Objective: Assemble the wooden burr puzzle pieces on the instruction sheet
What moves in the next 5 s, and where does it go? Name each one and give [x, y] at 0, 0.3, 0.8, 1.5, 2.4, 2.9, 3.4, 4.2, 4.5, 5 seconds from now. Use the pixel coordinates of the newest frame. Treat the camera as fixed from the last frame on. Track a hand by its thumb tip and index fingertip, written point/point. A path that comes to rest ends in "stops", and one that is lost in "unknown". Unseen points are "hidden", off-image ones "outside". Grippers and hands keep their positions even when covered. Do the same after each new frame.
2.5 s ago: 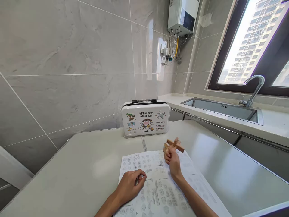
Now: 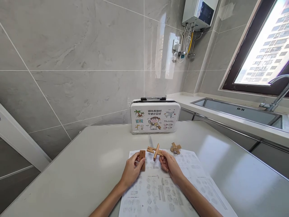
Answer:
flat notched wooden puzzle slat: [142, 160] [139, 159] [137, 156] hidden hidden hidden [137, 156] [137, 156] [137, 156] [132, 157]
flat notched wooden puzzle slat: [154, 151] [156, 153] [151, 156] [150, 161] [150, 160] [150, 159] [146, 158] [148, 161] [147, 161] [141, 161]
flat slotted wooden puzzle slat: [156, 152] [157, 153] [155, 156] [155, 162] [157, 161] [160, 158] [159, 160] [156, 167] [151, 167] [144, 162]
left hand: [145, 158]/[145, 155] [141, 156]/[141, 155] [140, 156]/[140, 155] [144, 159]/[145, 159] [144, 157]/[144, 159] [143, 156]/[143, 158] [143, 159]/[143, 160] [149, 168]/[151, 166] [145, 165]/[147, 163] [145, 167]/[145, 155]
right hand: [163, 149]/[163, 160] [163, 149]/[163, 157] [160, 152]/[157, 159] [157, 159]/[151, 156] [158, 157]/[154, 156] [160, 156]/[158, 154] [158, 158]/[158, 150] [157, 162]/[155, 158] [155, 163]/[152, 160] [155, 168]/[148, 161]

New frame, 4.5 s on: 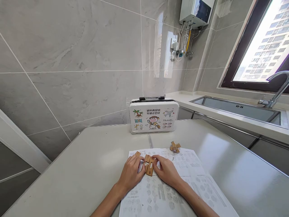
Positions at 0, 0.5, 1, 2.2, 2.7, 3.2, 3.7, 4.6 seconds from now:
flat notched wooden puzzle slat: [136, 156] [132, 157] [128, 158] [130, 155] stops
flat notched wooden puzzle slat: [147, 160] [140, 161] [137, 157] [135, 157] stops
flat slotted wooden puzzle slat: [150, 167] [144, 161] [142, 157] stops
left hand: [144, 164]/[146, 163] [145, 167]/[144, 155] [141, 161]/[141, 153] [146, 174]/[151, 175] stops
right hand: [155, 163]/[151, 159] [154, 167]/[148, 161] [155, 167]/[149, 162] [155, 164]/[151, 163] [161, 156]/[160, 154] [163, 157]/[163, 148] [166, 155]/[169, 144] [166, 153]/[173, 144]

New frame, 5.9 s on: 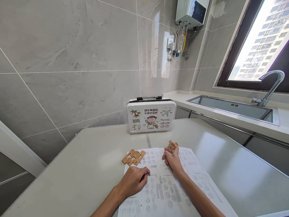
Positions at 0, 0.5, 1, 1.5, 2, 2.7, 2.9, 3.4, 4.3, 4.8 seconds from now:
chunky wooden burr puzzle: [173, 146] [171, 146] [163, 145] [143, 160] [143, 159] [144, 164] [145, 165] [144, 163] stops
left hand: [145, 174]/[149, 176] [144, 175]/[149, 176] [145, 174]/[149, 176] [143, 161]/[147, 154] [145, 168]/[144, 152] [151, 178]/[146, 158] [152, 179]/[145, 159] [151, 172]/[144, 159] [149, 166]/[141, 154] [150, 167]/[142, 154]
right hand: [164, 152]/[171, 143] [164, 152]/[170, 144] [160, 151]/[162, 147] [149, 184]/[143, 174] [149, 165]/[150, 162] [147, 168]/[147, 166] [148, 169]/[149, 165] [150, 169]/[146, 162] [154, 161]/[152, 157] [150, 165]/[148, 157]

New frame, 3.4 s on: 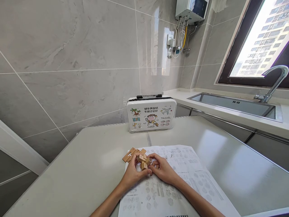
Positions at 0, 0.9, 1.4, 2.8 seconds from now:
left hand: [151, 170]/[144, 157] [149, 164]/[142, 153] [150, 165]/[143, 153] [150, 172]/[144, 158]
right hand: [151, 167]/[147, 160] [154, 159]/[152, 155] [150, 163]/[148, 155] [155, 157]/[157, 159]

